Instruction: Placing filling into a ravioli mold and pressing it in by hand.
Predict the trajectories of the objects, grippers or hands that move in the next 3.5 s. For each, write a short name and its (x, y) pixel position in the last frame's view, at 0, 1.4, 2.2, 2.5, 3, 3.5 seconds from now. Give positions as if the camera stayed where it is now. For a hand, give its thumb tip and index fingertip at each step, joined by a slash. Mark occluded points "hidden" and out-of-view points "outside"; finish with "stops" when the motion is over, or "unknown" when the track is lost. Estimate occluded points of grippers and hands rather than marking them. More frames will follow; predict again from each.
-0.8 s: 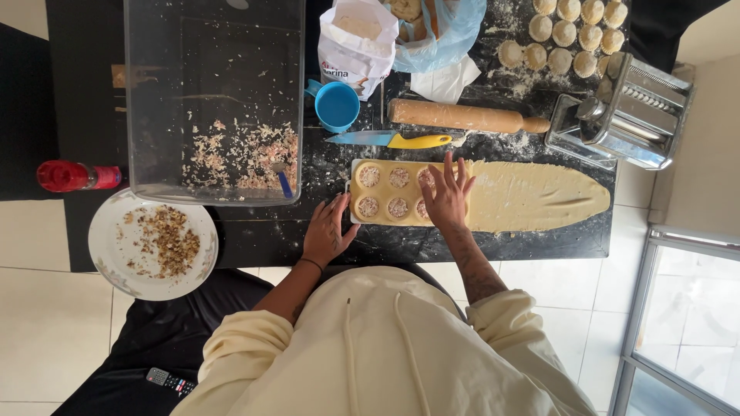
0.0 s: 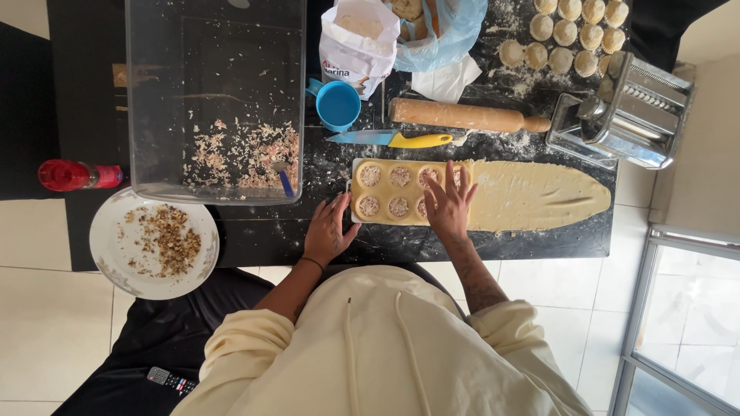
right hand: (425, 192)/(426, 179) (460, 189)/(463, 169) (463, 202)/(459, 185) (462, 204)/(463, 185) (448, 141)/(459, 130) (465, 146)/(474, 140)

